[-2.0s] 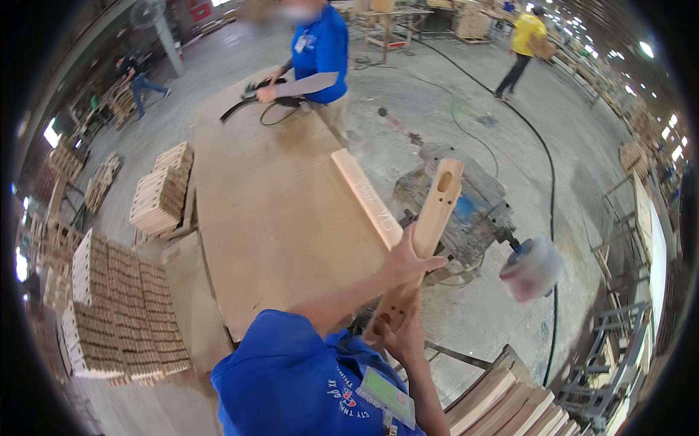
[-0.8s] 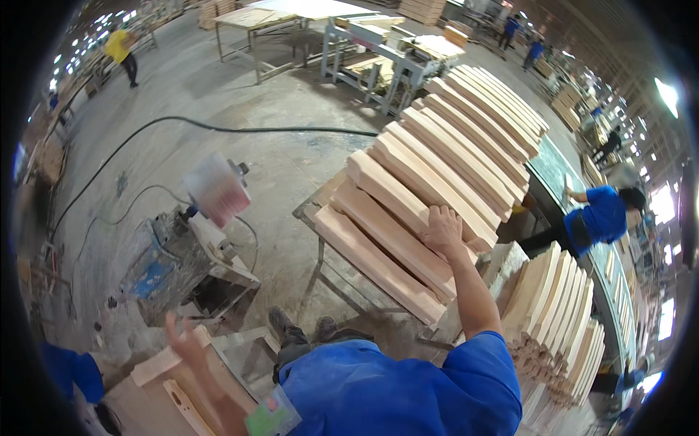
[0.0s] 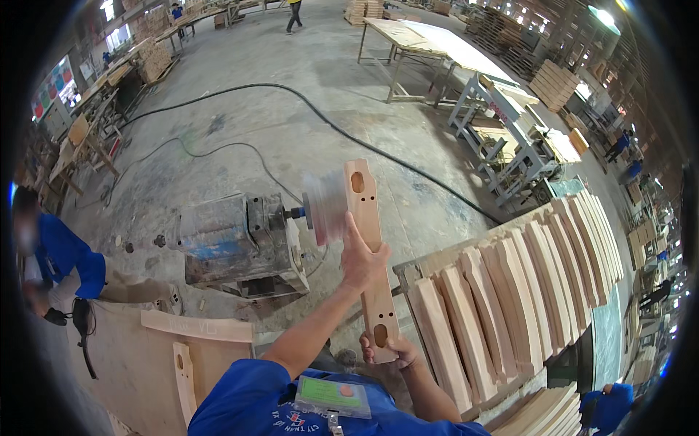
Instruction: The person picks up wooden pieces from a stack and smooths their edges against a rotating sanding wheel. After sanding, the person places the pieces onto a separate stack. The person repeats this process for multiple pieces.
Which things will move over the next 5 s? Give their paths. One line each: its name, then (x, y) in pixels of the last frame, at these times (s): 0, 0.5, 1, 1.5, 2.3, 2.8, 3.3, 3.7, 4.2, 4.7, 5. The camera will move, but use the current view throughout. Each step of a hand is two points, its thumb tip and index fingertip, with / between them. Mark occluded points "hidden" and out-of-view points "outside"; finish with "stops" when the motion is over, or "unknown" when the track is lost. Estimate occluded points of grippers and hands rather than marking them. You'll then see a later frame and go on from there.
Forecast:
curved slotted wooden piece: (370, 262) (340, 226) (337, 211) (336, 221) (358, 271) (365, 265) (357, 266) (354, 256) (370, 258) (361, 248) (338, 195)
left hand: (385, 245)/(344, 212) (359, 223)/(352, 196) (347, 219)/(337, 197) (362, 210)/(355, 190) (363, 271)/(354, 251) (373, 244)/(351, 224) (363, 243)/(365, 222) (360, 246)/(356, 220) (368, 277)/(367, 250) (368, 267)/(377, 252) (363, 220)/(350, 194)
right hand: (389, 341)/(365, 330) (361, 271)/(336, 267) (354, 278)/(358, 238) (353, 267)/(332, 260) (368, 343)/(375, 311) (370, 322)/(364, 298) (361, 316)/(368, 276) (354, 322)/(364, 285) (474, 286)/(475, 267) (387, 322)/(401, 283) (341, 251)/(362, 229)

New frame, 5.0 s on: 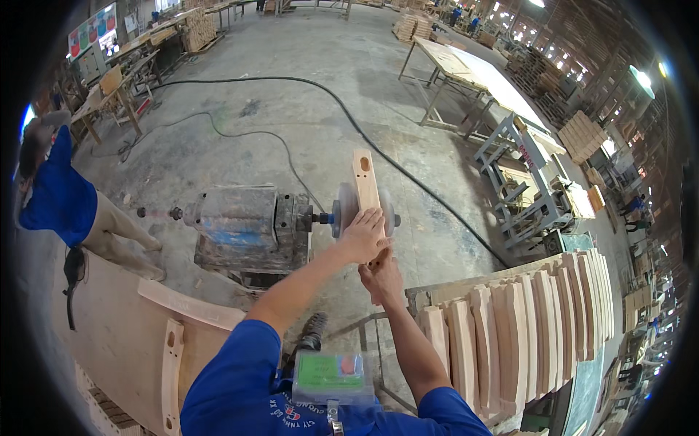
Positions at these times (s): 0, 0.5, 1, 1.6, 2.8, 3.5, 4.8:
curved slotted wooden piece: (370, 213) (377, 256) (375, 269) (377, 260) (378, 279) (372, 297) (198, 386)
left hand: (389, 242)/(382, 214) (397, 268)/(397, 243) (389, 285)/(392, 262) (395, 268)/(396, 239) (392, 274)/(394, 262) (380, 280)/(373, 250) (206, 389)/(195, 371)
right hand: (362, 267)/(386, 250) (378, 296)/(370, 289) (372, 312)/(371, 298) (382, 294)/(360, 293) (365, 342)/(379, 318) (383, 366)/(375, 354) (275, 346)/(270, 326)

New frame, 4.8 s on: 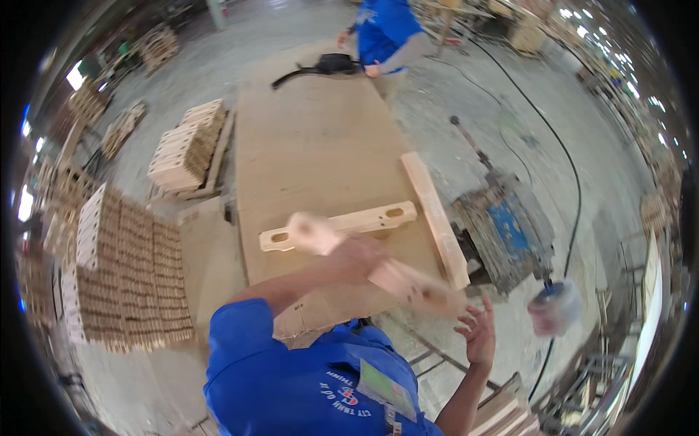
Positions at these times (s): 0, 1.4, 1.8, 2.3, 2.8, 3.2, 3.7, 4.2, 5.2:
curved slotted wooden piece: (374, 265) (398, 243) (423, 258) (447, 251) stops
curved slotted wooden piece: hidden outside outside (517, 416) (553, 339) (531, 348) (543, 338) (547, 331) (533, 356)
left hand: (374, 273)/(389, 255) (401, 215)/(405, 178) (420, 222)/(428, 185) (518, 415)/(529, 392) (551, 351)/(569, 333) (530, 359)/(548, 346) (531, 347)/(547, 330) (549, 344)/(562, 333) (544, 349)/(548, 338)
right hand: (478, 316)/(479, 300) outside outside outside/(483, 418) (529, 368)/(526, 351) (488, 384)/(483, 363) (493, 370)/(521, 356) (516, 361)/(517, 343) (491, 388)/(487, 372)

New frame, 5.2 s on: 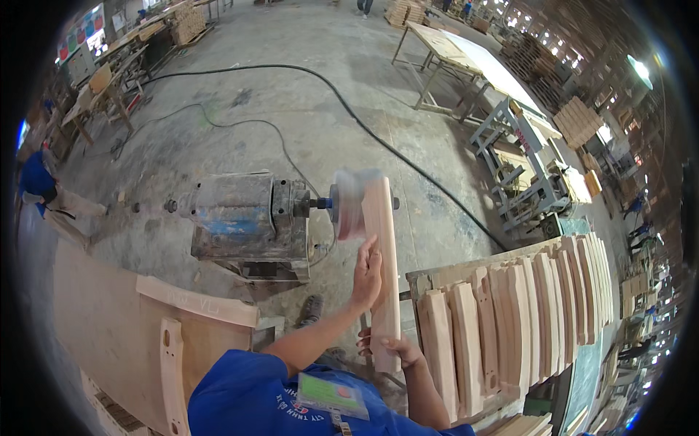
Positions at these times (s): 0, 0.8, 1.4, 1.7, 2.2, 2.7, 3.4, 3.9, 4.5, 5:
curved slotted wooden piece: (382, 275) (369, 273) (396, 295) (380, 246) (374, 225) (379, 225) (379, 256) (374, 252) (386, 276) (378, 268)
left hand: (384, 257)/(378, 239) (382, 247)/(374, 220) (385, 301)/(400, 290) (384, 263)/(402, 244) (378, 267)/(379, 241) (391, 230)/(392, 215) (375, 293)/(377, 267) (383, 248)/(364, 214) (399, 254)/(390, 240) (395, 257)/(398, 244)
right hand: (382, 344)/(368, 329) (364, 333)/(370, 314) (484, 316)/(450, 299) (394, 326)/(420, 283) (364, 293)/(390, 264) (385, 257)/(357, 256) (364, 326)/(383, 296) (393, 284)/(361, 280) (378, 340)/(380, 314) (372, 326)/(385, 298)

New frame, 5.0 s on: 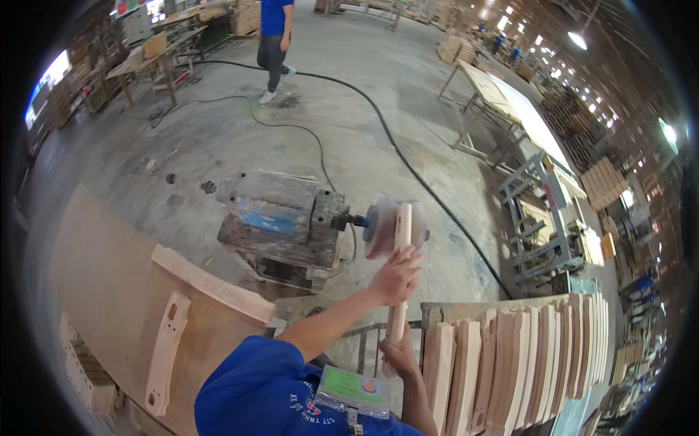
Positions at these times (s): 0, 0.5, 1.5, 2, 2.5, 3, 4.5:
curved slotted wooden piece: (400, 289) (379, 311) (155, 362) (157, 353) (177, 339) (167, 351) (167, 351)
curved slotted wooden piece: (513, 368) (513, 368) (513, 368) (513, 368) (513, 368) (517, 367) (411, 244)
left hand: (416, 281)/(420, 271) (396, 278)/(376, 244) (181, 357)/(157, 338) (177, 355)/(152, 330) (189, 319)/(174, 294) (376, 354)/(381, 335) (416, 253)/(412, 225)
right hand: (380, 343)/(397, 319) (382, 367)/(382, 347) (336, 336)/(332, 324) (343, 368)/(344, 362) (489, 392)/(512, 387) (500, 403)/(516, 395) (400, 302)/(413, 272)

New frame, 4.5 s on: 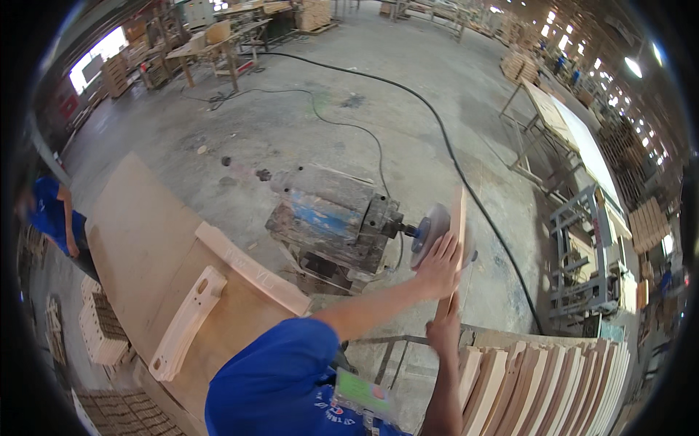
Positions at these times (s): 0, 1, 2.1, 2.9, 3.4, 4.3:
curved slotted wooden piece: (454, 262) (435, 312) (438, 302) (431, 309) (442, 311) (431, 286)
left hand: (458, 272)/(458, 243) (444, 342)/(458, 318) (446, 286)/(451, 259) (448, 297)/(430, 270) (436, 318)/(456, 317) (434, 260)/(447, 244)
right hand: (434, 319)/(452, 290) (420, 374)/(411, 356) (409, 363)/(412, 345) (399, 374)/(411, 352) (462, 385)/(459, 344) (395, 344)/(424, 330)

